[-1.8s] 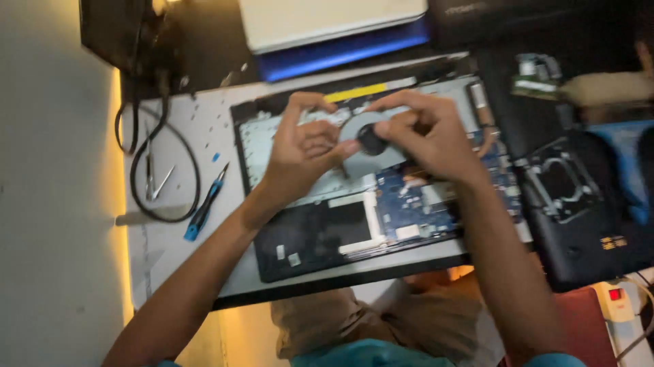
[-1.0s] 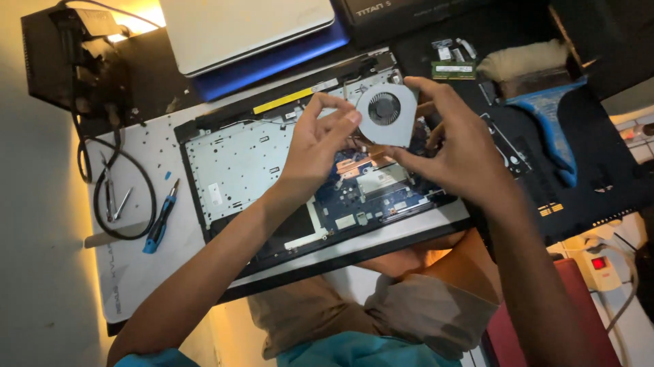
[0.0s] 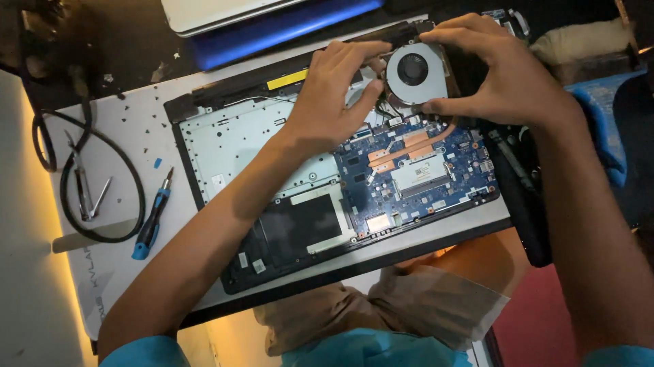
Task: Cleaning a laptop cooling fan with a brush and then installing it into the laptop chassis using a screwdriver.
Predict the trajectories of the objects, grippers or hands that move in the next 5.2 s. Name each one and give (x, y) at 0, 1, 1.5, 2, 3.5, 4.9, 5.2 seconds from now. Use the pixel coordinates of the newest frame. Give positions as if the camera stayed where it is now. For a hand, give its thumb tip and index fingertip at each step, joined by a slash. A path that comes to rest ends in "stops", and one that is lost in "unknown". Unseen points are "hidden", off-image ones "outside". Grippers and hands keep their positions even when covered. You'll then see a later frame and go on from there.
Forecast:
silver laptop cooling fan: (416, 73) (420, 86) stops
left hand: (379, 83)/(389, 50) (364, 95)/(381, 83) (375, 102)/(386, 83) (373, 99)/(386, 80) (373, 105)/(388, 86) (382, 105)/(397, 76) (386, 109)/(398, 92)
right hand: (433, 110)/(424, 35) (435, 119)/(421, 48) stops

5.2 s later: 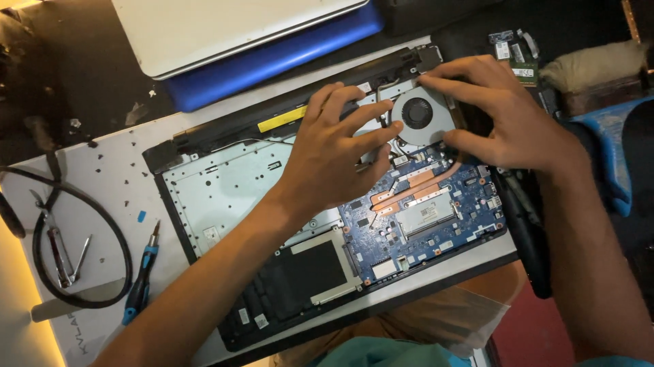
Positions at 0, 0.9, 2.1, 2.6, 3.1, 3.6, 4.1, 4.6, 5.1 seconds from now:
blue and black screwdriver: (142, 275) (142, 275) (142, 275) (136, 288) (247, 185) (388, 54) (384, 96) (369, 100) (363, 118)
left hand: (390, 147)/(402, 131) (386, 140)/(400, 133) outside/(66, 176) (110, 182)/(125, 178) (125, 184)/(115, 193) (125, 160)/(130, 164) (323, 147)/(320, 156) (335, 140)/(324, 138) (333, 141)/(324, 138)
right hand: (444, 138)/(426, 79) (450, 120)/(437, 77) (258, 250)/(222, 238) (138, 277)/(118, 284) (323, 85)/(315, 70) (409, 34)/(383, 33) (379, 93)/(413, 55) (365, 108)/(393, 70) (360, 127)/(379, 92)

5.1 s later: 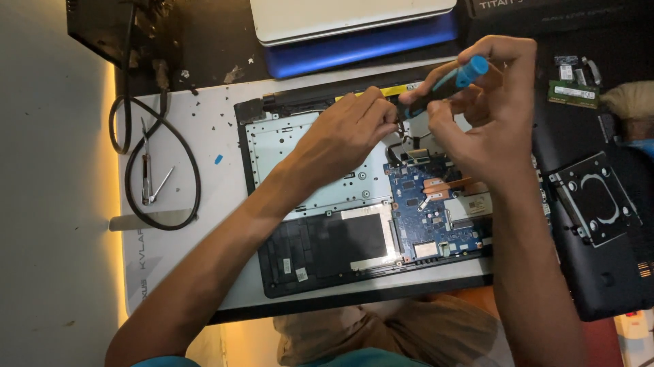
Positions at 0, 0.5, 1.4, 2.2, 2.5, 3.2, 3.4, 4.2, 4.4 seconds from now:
blue and black screwdriver: (440, 90) (447, 94) (555, 10) (535, 33) (526, 38) (529, 36) (536, 31) (541, 25) (548, 23)
left hand: (395, 125)/(388, 120) (405, 119)/(398, 116) (486, 87)/(482, 80) (461, 103)/(454, 103) (456, 106)/(449, 104) (459, 103)/(454, 102) (466, 98)/(459, 97) (475, 90)/(475, 84) (488, 84)/(485, 85)
right hand: (433, 100)/(464, 62) (437, 100)/(459, 67) (520, 49)/(532, 31) (504, 65)/(520, 47) (499, 67)/(511, 48) (498, 65)/(514, 48) (507, 60)/(525, 41) (522, 59)/(539, 33) (526, 52)/(545, 31)

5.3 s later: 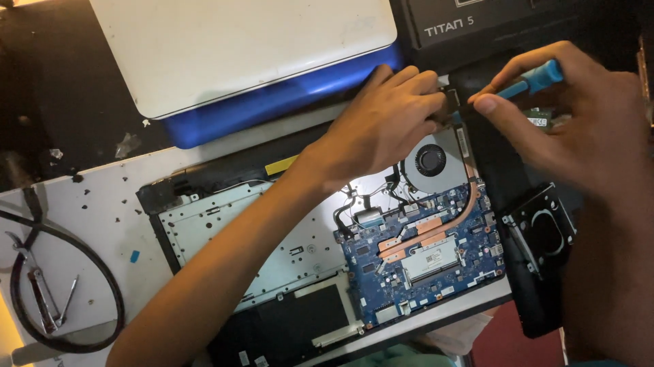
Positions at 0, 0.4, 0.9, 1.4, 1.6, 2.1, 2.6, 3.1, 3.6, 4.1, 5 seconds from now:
blue and black screwdriver: (503, 95) (540, 73) (522, 34) (526, 41) (525, 42) (525, 43) (525, 47) (538, 73) (546, 91) (531, 105) (518, 110)
left hand: (441, 125)/(441, 124) (449, 109)/(453, 106) (441, 82)/(442, 84) (441, 82)/(445, 81) (442, 83)/(445, 83) (441, 84)/(444, 84) (443, 86)/(446, 84) (444, 98)/(444, 100) (450, 110)/(450, 109) (450, 115)/(449, 117) (448, 117)/(450, 112)
right hand: (479, 101)/(503, 77) (523, 77)/(541, 43) (444, 206)/(434, 138) (446, 203)/(448, 132) (447, 206)/(450, 136) (444, 200)/(449, 133) (443, 196)/(445, 142) (444, 191)/(444, 142) (444, 192)/(441, 144) (446, 191)/(442, 146) (465, 172)/(460, 141)

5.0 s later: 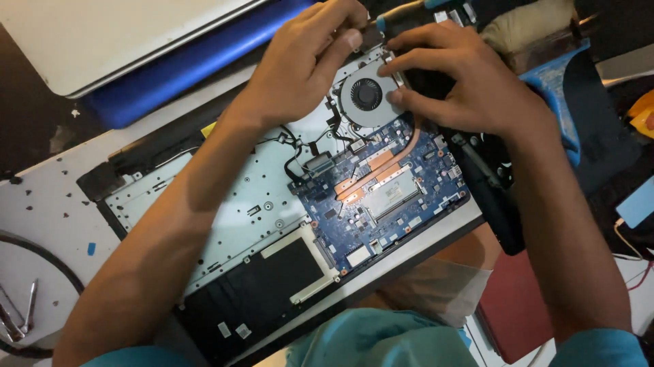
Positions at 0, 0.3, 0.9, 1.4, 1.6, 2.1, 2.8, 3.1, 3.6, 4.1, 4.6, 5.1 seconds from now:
blue and black screwdriver: (419, 7) (446, 3) outside (401, 3) (400, 2) outside (392, 0) outside (393, 3) outside (369, 2) (379, 0)
left hand: (356, 34)/(358, 29) (360, 32)/(365, 34) (371, 56)/(367, 55) (371, 59)/(368, 58) (367, 57)/(368, 60) (365, 50)/(369, 59) (365, 57)/(368, 58) (357, 55)/(350, 67) (361, 58)/(361, 65) (381, 46)/(380, 38) (376, 50)/(363, 48) (379, 52)/(371, 46)
right hand: (398, 96)/(386, 65) (440, 36)/outside outside (382, 9)/outside (379, 14)/outside (378, 5)/outside (371, 10)/outside (388, 14)/outside (370, 6)/outside (366, 17)/outside outside outside

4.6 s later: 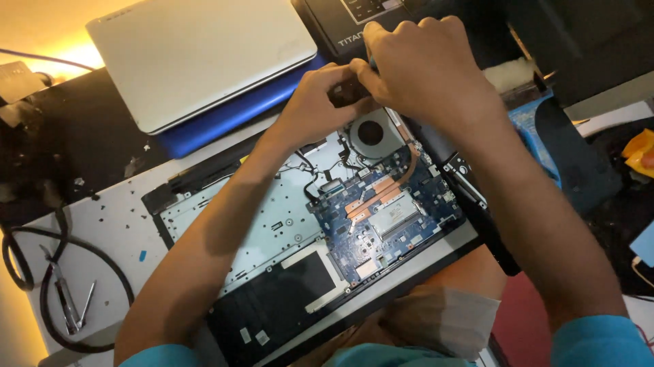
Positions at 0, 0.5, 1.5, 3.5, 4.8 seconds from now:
blue and black screwdriver: (371, 67) (378, 66) (380, 58) (223, 169) (233, 152)
left hand: (377, 99)/(368, 99) (379, 101)/(374, 97) (377, 95)/(377, 95) (101, 206)/(108, 215) (93, 219)/(98, 216)
right hand: (359, 62)/(387, 51) (353, 60)/(397, 51) (372, 76)/(380, 45) (238, 186)/(224, 160) (248, 143)/(246, 142)

